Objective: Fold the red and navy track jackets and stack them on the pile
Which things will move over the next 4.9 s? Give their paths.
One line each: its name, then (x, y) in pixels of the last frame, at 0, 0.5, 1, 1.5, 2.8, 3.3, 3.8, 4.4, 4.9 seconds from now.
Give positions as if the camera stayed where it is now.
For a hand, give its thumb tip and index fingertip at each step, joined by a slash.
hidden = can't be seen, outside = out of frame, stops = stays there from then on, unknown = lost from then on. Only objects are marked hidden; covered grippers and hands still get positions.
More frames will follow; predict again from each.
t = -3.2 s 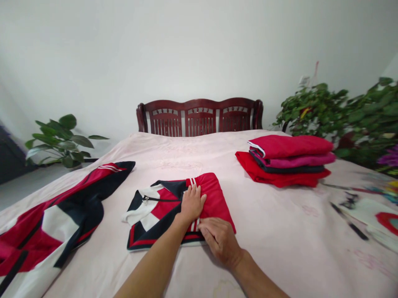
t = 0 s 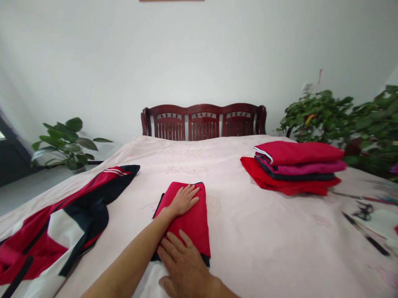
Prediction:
folded red and navy track jacket: (185, 220) (182, 224) (183, 224) (181, 223) (252, 151) (278, 149) (301, 146) (307, 149) (307, 149)
left hand: (198, 198)/(199, 189) (188, 197)/(186, 186) (179, 202)/(175, 191) (165, 209)/(164, 199) (159, 206)/(158, 198) (159, 208)/(156, 199) (160, 208)/(159, 201) (170, 217)/(169, 205) (167, 226)/(167, 213)
right hand: (158, 282)/(156, 247) (193, 227)/(190, 213) (196, 225)/(193, 210) (198, 220)/(200, 204) (265, 141)/(267, 137) unknown

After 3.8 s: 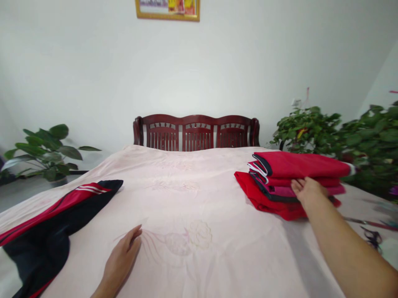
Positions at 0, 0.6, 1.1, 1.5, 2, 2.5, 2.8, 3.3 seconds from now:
left hand: (138, 236)/(139, 226) (150, 249)/(151, 231) (144, 263)/(147, 243) stops
right hand: (294, 173)/(292, 174) (224, 248)/(219, 234) (218, 249)/(214, 238) stops

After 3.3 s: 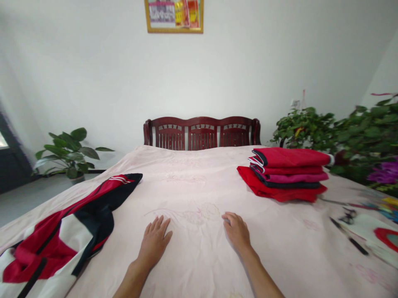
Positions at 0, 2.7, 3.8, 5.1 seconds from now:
red, white and navy track jacket with badge: (70, 228) (104, 212) (156, 229) (205, 202)

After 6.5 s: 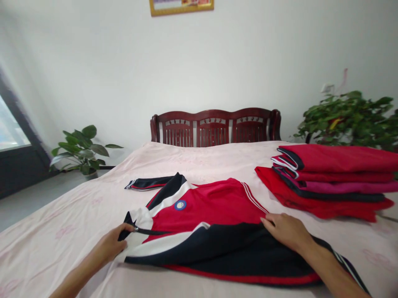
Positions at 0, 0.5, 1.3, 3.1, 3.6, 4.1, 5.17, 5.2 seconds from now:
red, white and navy track jacket with badge: (208, 226) (211, 225) (216, 225) (206, 226) (207, 222) (212, 228) (213, 245) (213, 245)
left hand: (122, 245)/(133, 231) (164, 191)/(163, 195) (196, 246)/(207, 239) unknown
right hand: (261, 217)/(266, 226) (257, 220)/(260, 227) (177, 208)/(175, 200) (240, 186)/(246, 190) unknown

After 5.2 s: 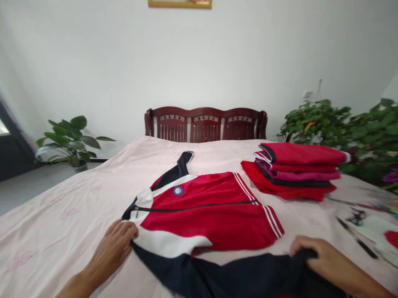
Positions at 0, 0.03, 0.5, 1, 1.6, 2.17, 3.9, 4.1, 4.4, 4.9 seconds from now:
red, white and navy track jacket with badge: (202, 217) (202, 217) (202, 219) (201, 227) (202, 208) (201, 205) (211, 202) (208, 204) (209, 205) (211, 208)
left hand: (130, 242)/(141, 237) (132, 244)/(145, 236) (145, 253)/(159, 247) (138, 248)/(143, 250) (162, 182)/(160, 186) (162, 178)/(159, 179) (185, 207)/(189, 206) (177, 209)/(183, 207) (169, 187)/(174, 187) (169, 202)/(173, 203)
right hand: (308, 263)/(292, 257) (308, 268)/(288, 260) (277, 247)/(260, 237) (280, 250)/(274, 251) (234, 184)/(231, 180) (228, 172)/(228, 173) (242, 173)/(233, 173) unknown

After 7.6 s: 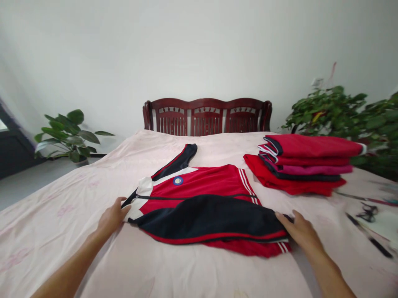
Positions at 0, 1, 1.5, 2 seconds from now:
left hand: (130, 203)/(127, 199) (149, 220)/(148, 223) (157, 215)/(161, 214) (160, 209)/(154, 213)

